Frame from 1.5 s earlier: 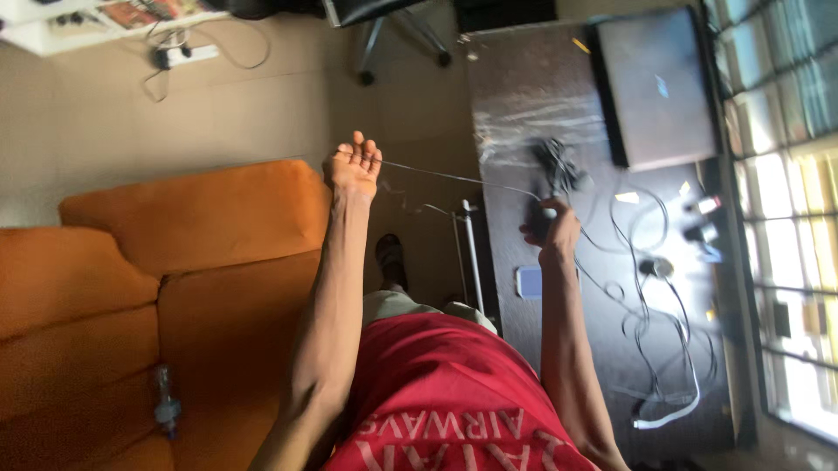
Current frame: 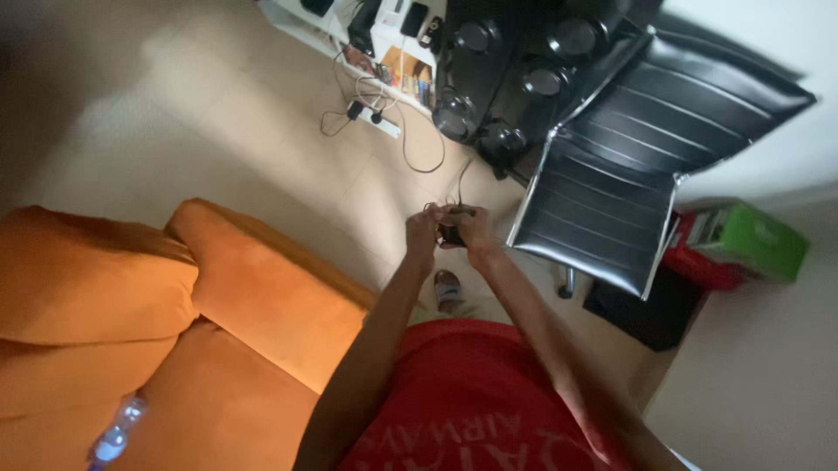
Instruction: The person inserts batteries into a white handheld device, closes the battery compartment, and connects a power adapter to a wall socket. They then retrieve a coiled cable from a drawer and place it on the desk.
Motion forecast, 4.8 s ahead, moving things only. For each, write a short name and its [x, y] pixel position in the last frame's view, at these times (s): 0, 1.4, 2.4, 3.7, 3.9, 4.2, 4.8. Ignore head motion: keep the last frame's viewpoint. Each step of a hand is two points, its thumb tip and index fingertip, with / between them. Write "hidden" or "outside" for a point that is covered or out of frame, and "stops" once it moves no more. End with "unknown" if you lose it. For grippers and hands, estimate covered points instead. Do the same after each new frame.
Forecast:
black power adapter with thin cable: [452, 230] [305, 21] [361, 1] [314, 47] [339, 82] [370, 110] [391, 126]
left hand: [433, 205]/[448, 209] [286, 24]/[293, 22] outside [287, 19]/outside [301, 65]/[299, 77] [327, 93]/[332, 92] [336, 117]/[357, 109]
right hand: [443, 213]/[439, 212] [266, 2]/[273, 7] [361, 16]/[370, 19] [313, 59]/[320, 61] [336, 80]/[343, 86] [368, 114]/[372, 110] [387, 125]/[391, 131]

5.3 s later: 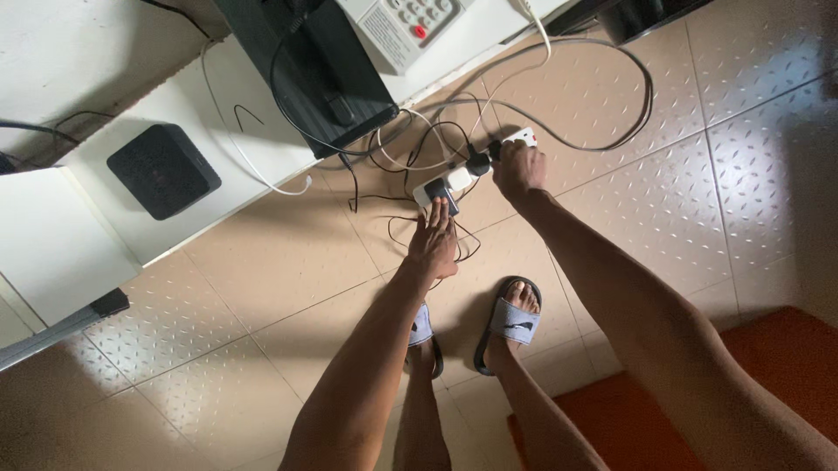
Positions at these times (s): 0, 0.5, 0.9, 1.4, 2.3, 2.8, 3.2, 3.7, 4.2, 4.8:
black power adapter with thin cable: [499, 150] [509, 151] [516, 149] [512, 151] [505, 152] [505, 155] [501, 149] [508, 166] stops
left hand: [448, 264]/[449, 214] [461, 244]/[452, 224] [450, 200]/[445, 184] [438, 194]/[437, 172] [446, 179]/[439, 172] [466, 160]/[459, 163] [476, 124]/[472, 142] [485, 106]/[490, 125] [436, 299]/[445, 287] outside/[552, 444]
right hand: [496, 161]/[513, 150] [508, 160]/[522, 157] [514, 159]/[527, 155] [508, 164]/[516, 149] [494, 164]/[501, 146] [496, 163]/[503, 149] [496, 157]/[504, 151] [491, 213]/[467, 215] [517, 279]/[501, 277] outside

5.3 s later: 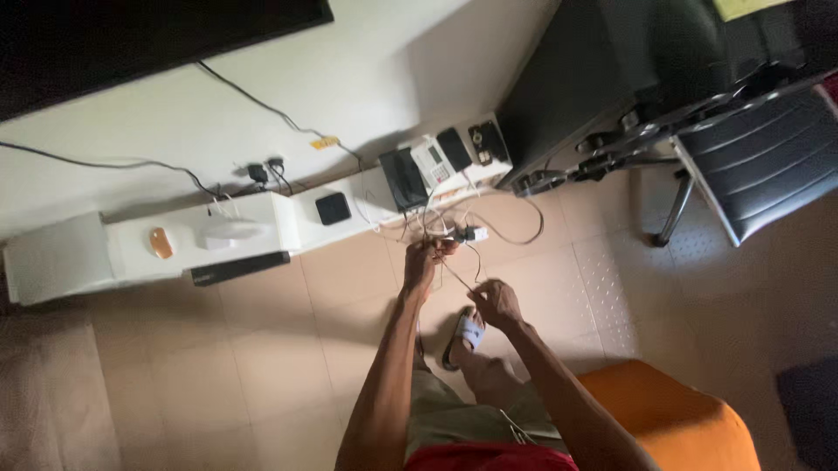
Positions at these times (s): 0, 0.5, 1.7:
left hand: [436, 248]/[442, 251] [469, 249]/[476, 264] [357, 256]/[359, 253]
right hand: [471, 296]/[476, 296] [482, 272]/[473, 262] [403, 261]/[407, 259]

